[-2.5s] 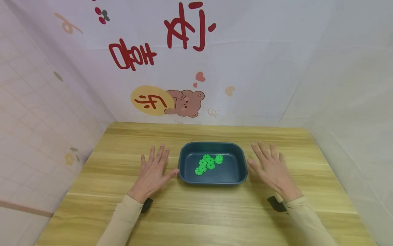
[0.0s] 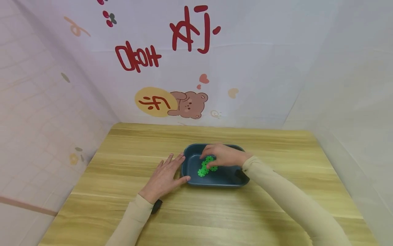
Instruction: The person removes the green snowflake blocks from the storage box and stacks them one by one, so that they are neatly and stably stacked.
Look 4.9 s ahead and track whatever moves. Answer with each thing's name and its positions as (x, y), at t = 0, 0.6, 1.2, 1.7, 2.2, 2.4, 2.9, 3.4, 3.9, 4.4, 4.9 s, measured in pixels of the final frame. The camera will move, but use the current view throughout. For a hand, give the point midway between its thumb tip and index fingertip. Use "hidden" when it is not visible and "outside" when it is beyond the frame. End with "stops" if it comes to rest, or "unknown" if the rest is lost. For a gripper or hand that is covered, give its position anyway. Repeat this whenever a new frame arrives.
green snowflake block: (205, 169) (205, 169) (205, 169) (205, 169) (208, 160) (211, 159) (220, 156) (233, 157) (246, 159) (254, 161) (261, 164)
right hand: (204, 165) (203, 171) (204, 173) (204, 171) (208, 162) (210, 161) (220, 159) (233, 160) (246, 162) (254, 163) (261, 166)

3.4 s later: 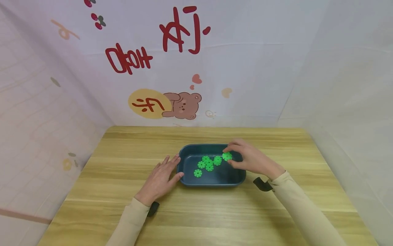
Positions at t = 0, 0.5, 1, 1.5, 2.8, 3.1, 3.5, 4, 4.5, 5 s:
green snowflake block: (227, 156) (240, 158) (248, 160) (255, 163) (258, 167) stops
right hand: (227, 159) (240, 161) (248, 162) (256, 164) (260, 168) (260, 169) (261, 170) (261, 170) (263, 165) (261, 163)

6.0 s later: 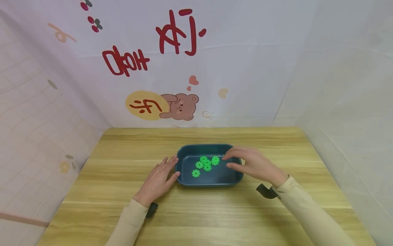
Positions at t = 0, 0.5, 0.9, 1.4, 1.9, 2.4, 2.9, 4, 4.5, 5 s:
green snowflake block: (196, 174) (196, 174) (196, 174) (196, 174) (196, 174) (195, 174) (195, 174) (195, 164) (198, 162) (202, 161)
right hand: (226, 166) (209, 166) (201, 167) (196, 169) (196, 173) (195, 175) (196, 176) (195, 166) (198, 163) (203, 164)

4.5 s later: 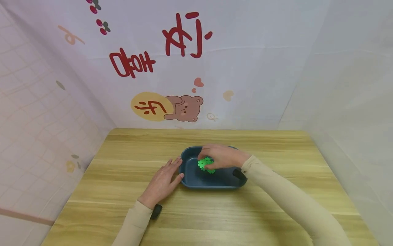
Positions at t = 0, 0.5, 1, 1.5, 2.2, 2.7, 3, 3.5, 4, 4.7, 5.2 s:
green snowflake block: (202, 164) (206, 163) (212, 161) (218, 161) (230, 161) (242, 161) (251, 160) (261, 164) (263, 167) (262, 169) (262, 171)
right hand: (202, 165) (207, 166) (213, 163) (219, 163) (231, 164) (243, 164) (251, 161) (260, 167) (264, 170) (264, 171) (263, 173)

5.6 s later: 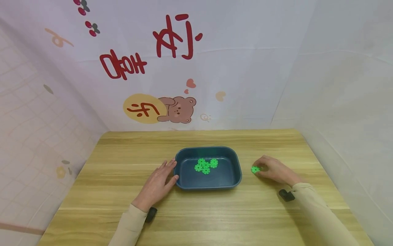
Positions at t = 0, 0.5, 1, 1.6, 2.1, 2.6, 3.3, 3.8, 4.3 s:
right hand: (256, 171) (256, 171) (256, 172) (258, 163) (247, 161) (229, 164) (212, 171) (207, 175) (206, 176)

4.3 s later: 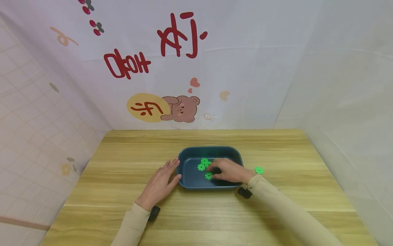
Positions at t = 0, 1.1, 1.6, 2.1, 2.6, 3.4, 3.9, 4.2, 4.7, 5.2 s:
green snowflake block: (209, 176) (209, 177) (210, 172) (215, 170) (220, 169) (236, 169) (245, 168) (250, 167) (257, 166) (260, 167)
right hand: (210, 176) (209, 179) (210, 175) (214, 173) (220, 172) (236, 172) (246, 169) (251, 169) (258, 168) (261, 168)

